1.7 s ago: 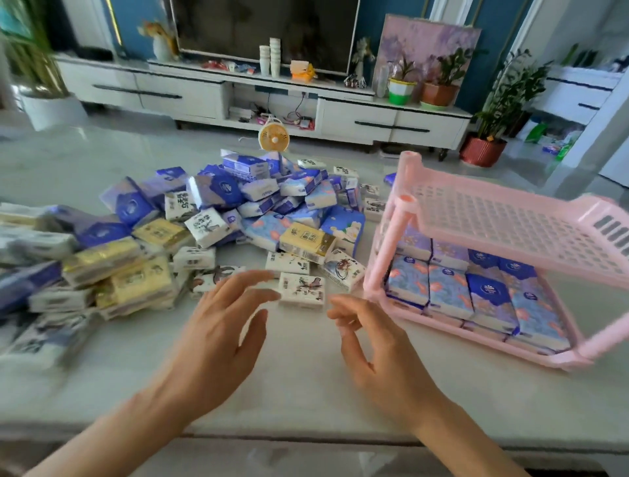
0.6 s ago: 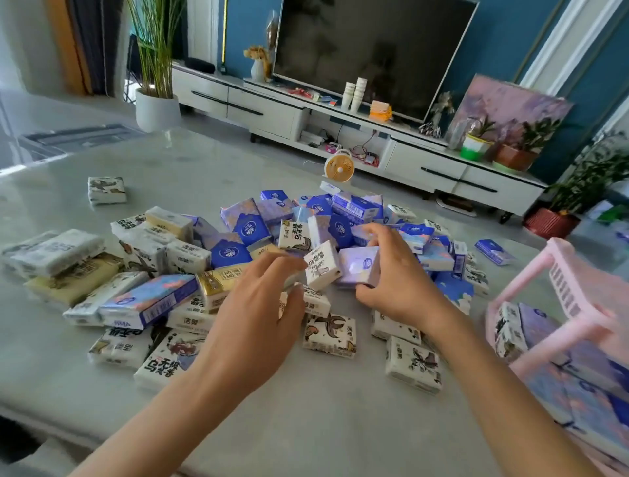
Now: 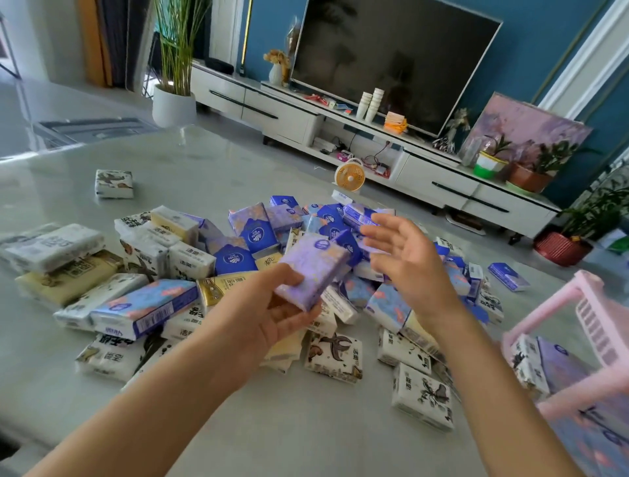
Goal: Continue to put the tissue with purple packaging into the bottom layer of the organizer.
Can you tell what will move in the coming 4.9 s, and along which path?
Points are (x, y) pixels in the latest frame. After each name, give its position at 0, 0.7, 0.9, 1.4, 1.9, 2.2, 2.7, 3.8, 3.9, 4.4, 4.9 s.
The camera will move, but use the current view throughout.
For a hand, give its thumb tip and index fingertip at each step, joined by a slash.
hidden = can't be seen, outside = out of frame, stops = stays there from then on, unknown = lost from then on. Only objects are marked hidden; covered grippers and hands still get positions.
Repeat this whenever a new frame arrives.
light purple floral tissue pack: (313, 269) (335, 277) (406, 388) outside outside outside outside outside outside outside outside
purple tissue pack with dark blue flap: hidden (376, 298) (440, 397) outside outside outside outside outside outside outside outside
left hand: (309, 286)/(306, 281) (336, 291)/(329, 239) (400, 401)/(397, 307) outside outside outside outside outside outside outside outside/(625, 397)
right hand: (362, 257)/(363, 215) (353, 323)/(383, 253) (431, 441)/(452, 355) outside outside outside outside outside outside outside outside

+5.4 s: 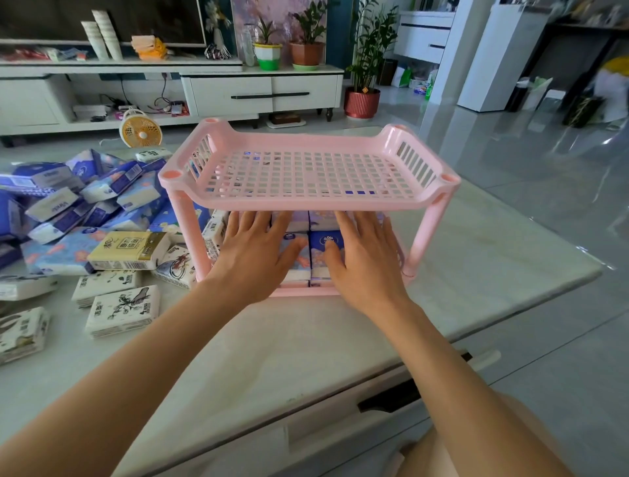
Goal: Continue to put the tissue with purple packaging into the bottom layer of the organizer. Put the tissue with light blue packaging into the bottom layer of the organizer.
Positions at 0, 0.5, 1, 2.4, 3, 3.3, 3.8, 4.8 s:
light blue floral tissue pack: outside outside outside outside outside (66, 337) (98, 394) (133, 386)
light blue floral tissue pack: (72, 250) (72, 250) (72, 250) (62, 256) (24, 294) (157, 298) (225, 348) (190, 354)
left hand: (303, 238)/(289, 206) (151, 337)/(168, 334) outside outside outside (41, 361)/(32, 316) (36, 383)/(89, 352) (139, 426)/(149, 345)
right hand: (332, 238)/(337, 198) (245, 312)/(236, 313) outside (55, 274)/(38, 240) (37, 300)/(19, 269) (177, 315)/(163, 294) (247, 378)/(221, 351) (166, 406)/(171, 329)

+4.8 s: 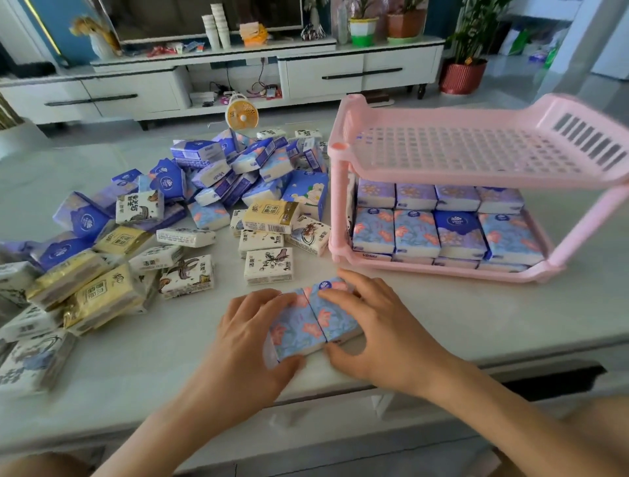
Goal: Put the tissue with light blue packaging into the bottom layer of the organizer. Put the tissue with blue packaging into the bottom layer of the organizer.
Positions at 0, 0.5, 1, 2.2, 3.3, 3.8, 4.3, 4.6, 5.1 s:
light blue floral tissue pack: (294, 326) (377, 283) (389, 224) (380, 210) (376, 213) stops
light blue floral tissue pack: (334, 309) (448, 253) (435, 232) (421, 217) stops
left hand: (302, 358)/(300, 295) (385, 315)/(384, 250) (361, 267)/(391, 224) (379, 262)/(387, 225) (369, 278)/(380, 252) (371, 282)/(385, 250) (352, 301)/(374, 279) (277, 275)/(298, 256) (135, 244)/(158, 231)
right hand: (320, 347)/(315, 286) (425, 282)/(435, 229) (420, 259)/(435, 223) (419, 241)/(424, 216) (426, 254)/(423, 219) (420, 252)/(421, 218) (416, 243)/(411, 246) (353, 278)/(348, 277) (214, 214)/(197, 179)

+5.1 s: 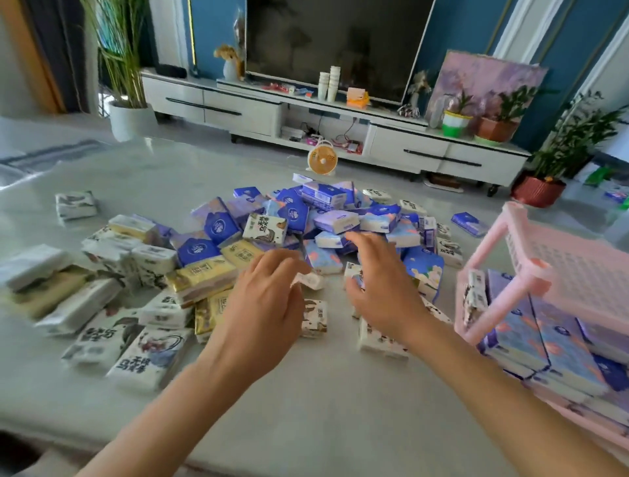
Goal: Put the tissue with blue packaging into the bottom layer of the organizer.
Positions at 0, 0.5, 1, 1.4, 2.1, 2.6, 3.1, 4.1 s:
light purple floral tissue pack: (337, 221) (318, 219) (338, 311) (430, 374) (549, 476) outside outside hidden
blue tissue pack with dark blue flap: (332, 239) (321, 237) (337, 343) (393, 337) (477, 451) outside outside outside
left hand: (296, 283)/(308, 273) (276, 261)/(286, 232) (340, 275)/(384, 296) (434, 355)/(404, 337) outside/(503, 389) outside outside outside/(598, 336)
right hand: (349, 269)/(344, 231) (329, 235)/(316, 206) (356, 334)/(344, 305) (464, 409)/(451, 344) outside/(535, 430) outside outside outside

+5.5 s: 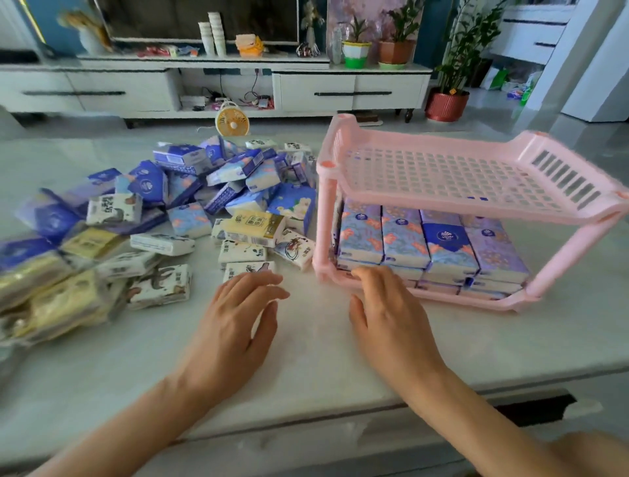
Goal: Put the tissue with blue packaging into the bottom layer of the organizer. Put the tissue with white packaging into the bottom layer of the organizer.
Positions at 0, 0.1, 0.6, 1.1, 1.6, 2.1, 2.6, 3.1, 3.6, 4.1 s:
white tissue pack with vase drawing: (248, 271) (248, 271) (248, 271) (229, 298) (219, 325) (352, 341) outside (587, 340) (471, 451) (419, 470)
white tissue pack with cartoon print: (294, 248) (294, 248) (294, 248) (270, 253) (271, 265) (408, 326) (490, 300) (569, 274) (547, 341) (464, 351)
left hand: (271, 300)/(284, 298) (264, 302)/(278, 296) (250, 300)/(246, 271) (238, 311)/(217, 289) (236, 334)/(213, 299) (386, 377)/(366, 317) outside/(618, 263) outside/(574, 310) outside/(491, 406) outside/(434, 427)
right hand: (360, 301)/(357, 282) (358, 315)/(357, 294) (291, 293)/(275, 251) (274, 273)/(283, 251) (274, 272)/(284, 244) (408, 353)/(402, 315) (587, 304)/(587, 299) (547, 280)/(577, 236) (507, 347)/(565, 307) (432, 367)/(467, 320)

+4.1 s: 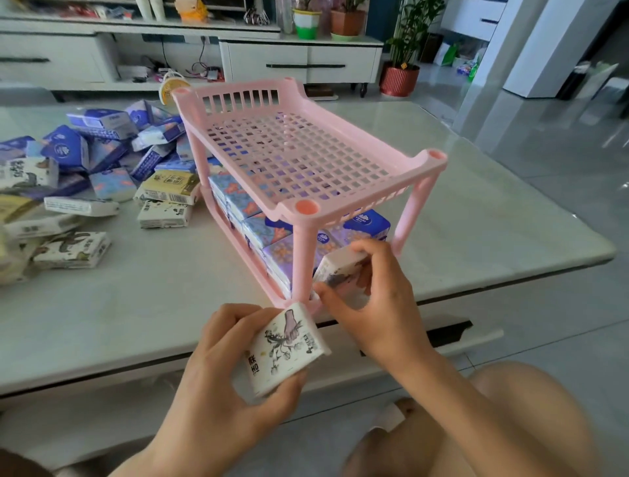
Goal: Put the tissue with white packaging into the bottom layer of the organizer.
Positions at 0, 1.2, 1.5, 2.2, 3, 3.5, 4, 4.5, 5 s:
white tissue pack with vase drawing: (285, 348) (374, 321) (403, 243) (367, 243) (368, 247) (427, 173) stops
left hand: (305, 376)/(299, 316) (410, 350)/(358, 279) (291, 322)/(296, 299) (291, 294)/(314, 251) (277, 296)/(326, 254) (299, 324)/(302, 315) (321, 334)/(345, 318) (241, 226)/(213, 192) (302, 210)/(282, 205)
right hand: (317, 283)/(348, 245) (389, 346)/(347, 271) (402, 256)/(423, 218) (365, 251)/(375, 233) (376, 258)/(373, 239) (347, 286)/(346, 284) (333, 264)/(343, 260) (431, 221)/(430, 214) (420, 183)/(415, 168)

